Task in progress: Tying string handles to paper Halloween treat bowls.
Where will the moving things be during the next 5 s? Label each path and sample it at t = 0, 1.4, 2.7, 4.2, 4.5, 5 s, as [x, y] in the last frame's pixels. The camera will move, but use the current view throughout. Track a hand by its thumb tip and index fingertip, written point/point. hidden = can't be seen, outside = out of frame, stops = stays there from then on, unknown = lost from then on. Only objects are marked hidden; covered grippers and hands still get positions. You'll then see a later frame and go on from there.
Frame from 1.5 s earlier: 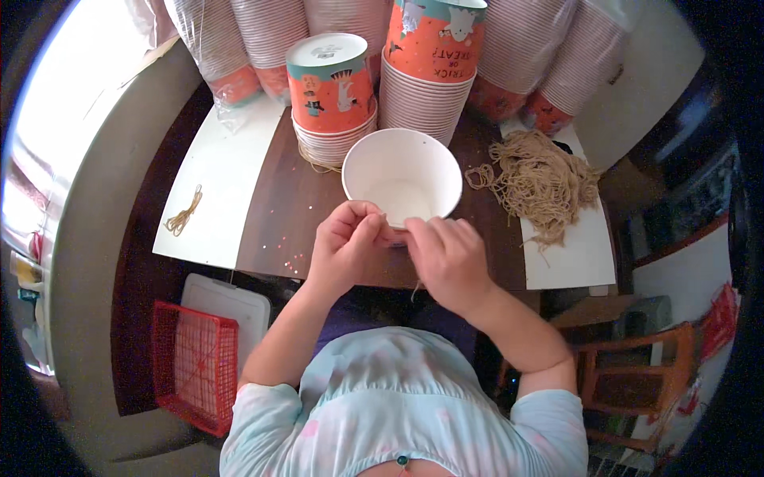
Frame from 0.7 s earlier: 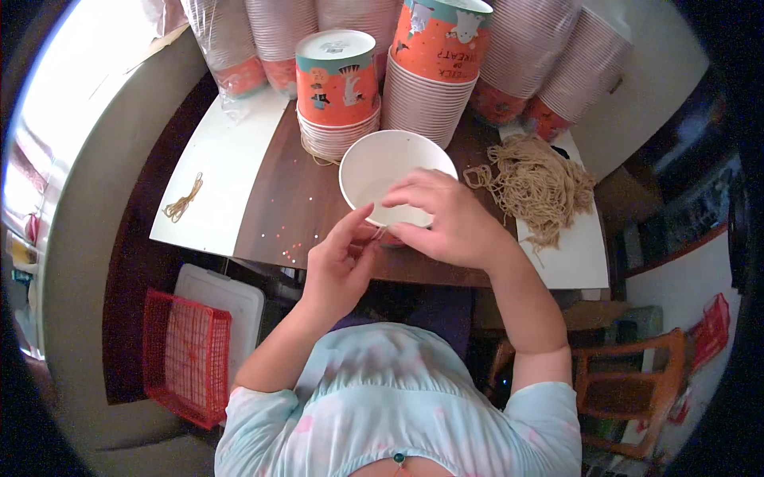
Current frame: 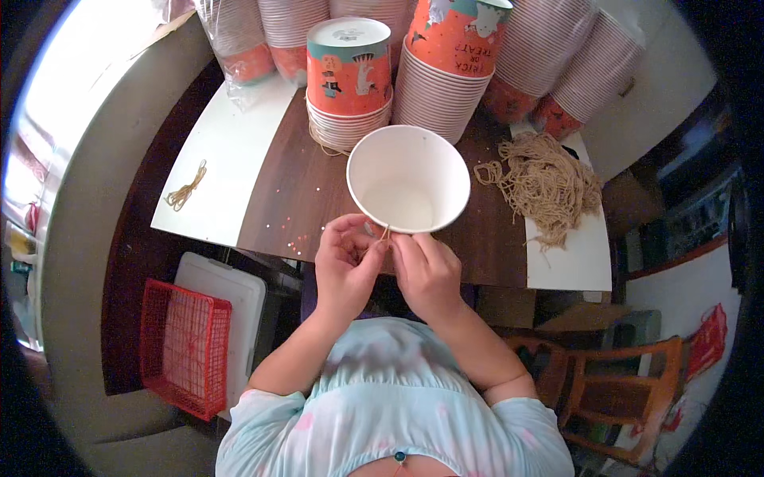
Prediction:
orange Halloween paper bowl: [407, 180] [357, 176] [354, 175] [340, 180] [338, 182] [352, 174]
piece of jute twine: [386, 235] [365, 235] [356, 239] [359, 241] [360, 242] [352, 235]
left hand: [381, 241]/[364, 219] [364, 248]/[360, 243] [357, 251]/[341, 236] [361, 255]/[354, 253] [355, 253]/[348, 253] [353, 242]/[348, 235]
right hand: [398, 246]/[399, 241] [373, 243]/[365, 240] [360, 242]/[358, 240] [370, 241]/[360, 238] [376, 228]/[362, 230] [372, 227]/[370, 228]

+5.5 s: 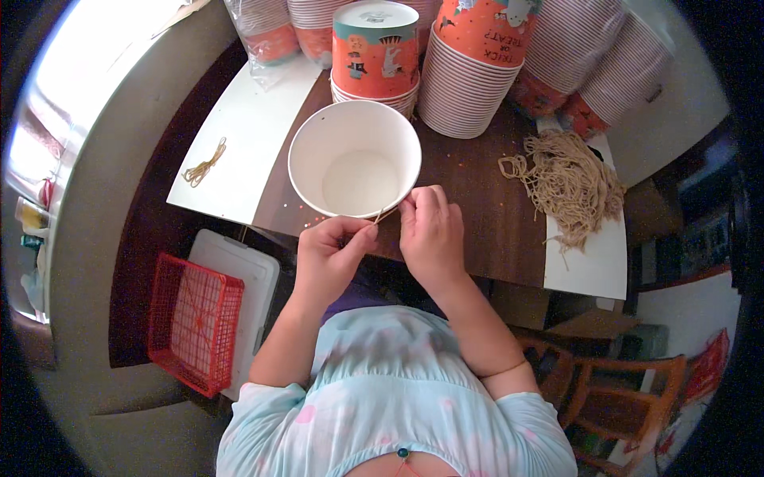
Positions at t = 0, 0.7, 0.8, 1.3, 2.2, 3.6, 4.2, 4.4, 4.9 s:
orange Halloween paper bowl: [355, 162] [341, 189] [341, 184] [353, 179] [460, 202] [463, 174] [463, 174] [453, 184] [458, 188]
piece of jute twine: [381, 217] [379, 250] [375, 251] [380, 248] [465, 178] [431, 185] [424, 180] [426, 147] [424, 150]
left hand: [369, 228]/[372, 228] [368, 259]/[372, 264] [367, 255]/[371, 260] [353, 268]/[357, 269] [445, 148]/[446, 178] [422, 175]/[428, 197] [406, 176]/[408, 163] [398, 140]/[402, 130] [406, 149]/[413, 148]
right hand: [404, 201]/[414, 200] [373, 257]/[374, 235] [373, 259]/[373, 240] [398, 230]/[399, 220] [445, 174]/[433, 154] [440, 186]/[443, 180] [436, 182]/[438, 176] [429, 153]/[430, 153] [429, 152]/[431, 155]

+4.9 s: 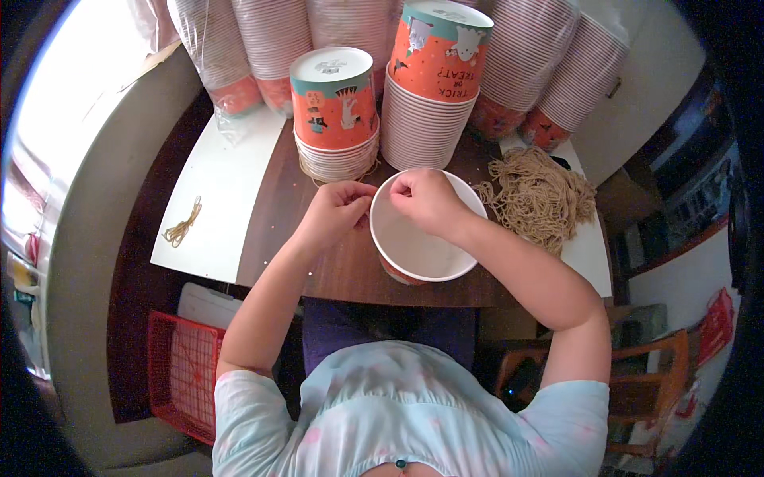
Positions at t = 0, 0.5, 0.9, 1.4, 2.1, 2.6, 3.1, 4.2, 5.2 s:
orange Halloween paper bowl: [426, 229] [436, 228] [442, 221] [436, 237] [432, 245] [434, 251] [376, 233] [360, 229] [353, 230]
piece of jute twine: [389, 196] [384, 203] [406, 253] [415, 271] [394, 273] [391, 288] [380, 287] [373, 285] [366, 285]
left hand: [372, 197]/[379, 195] [379, 209]/[383, 211] [388, 246]/[382, 245] [388, 250]/[393, 254] [386, 280]/[387, 281] [380, 296]/[375, 295] [375, 291]/[369, 290] [368, 299]/[369, 290] [358, 296]/[354, 291]
right hand: [394, 197]/[397, 200] [391, 207]/[393, 210] [406, 274]/[402, 233] [437, 284]/[439, 269] [426, 281]/[430, 266] [404, 315]/[410, 313] [392, 298]/[388, 288] [386, 282]/[374, 282] [377, 283]/[375, 280]

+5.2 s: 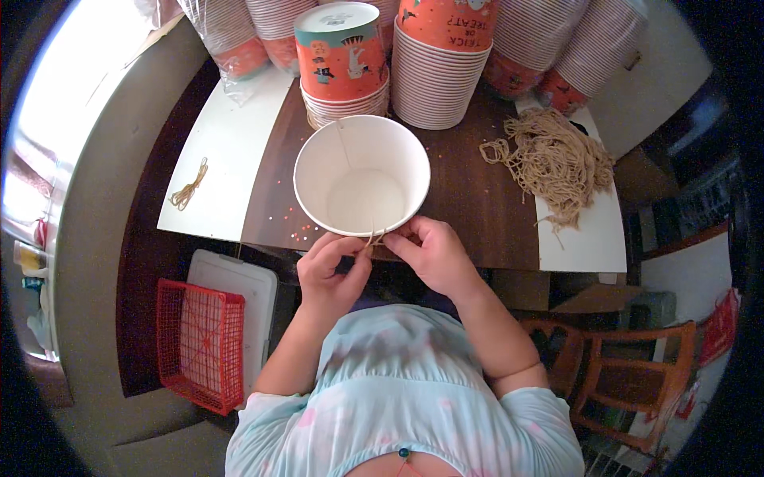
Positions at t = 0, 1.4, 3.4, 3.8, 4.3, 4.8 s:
orange Halloween paper bowl: [362, 176] [351, 168] [342, 45] stops
orange Halloween paper bowl: [446, 19] [446, 19] outside outside outside [403, 177]
piece of jute twine: [375, 237] [342, 230] hidden hidden hidden hidden
left hand: [367, 249]/[362, 244] [337, 258]/[331, 264] [461, 46]/[404, 4] [470, 37]/outside [427, 27]/[392, 2] [344, 170]/[362, 143]
right hand: [387, 237]/[385, 234] [385, 219]/[391, 170] outside outside unknown

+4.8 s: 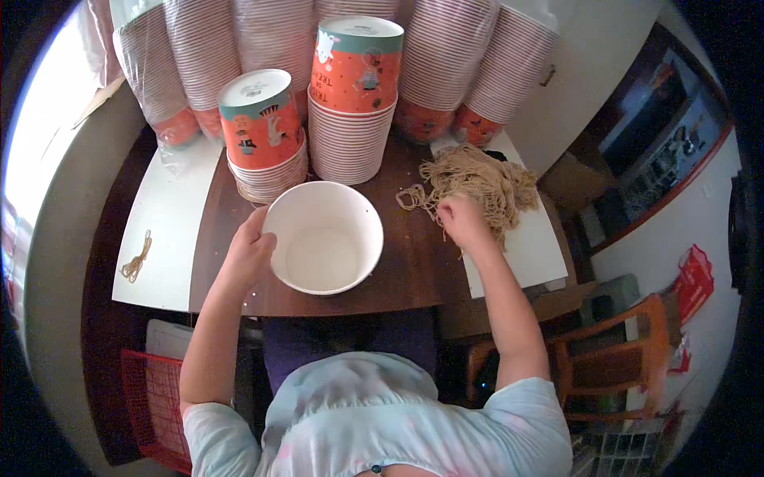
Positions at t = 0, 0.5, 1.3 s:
piece of jute twine: [443, 222] [431, 175] [515, 103]
left hand: [270, 238]/[283, 210] [273, 217]/[269, 187] [448, 181]/[446, 167]
right hand: [439, 213]/[437, 211] [442, 165]/[444, 164] [564, 36]/[549, 35]

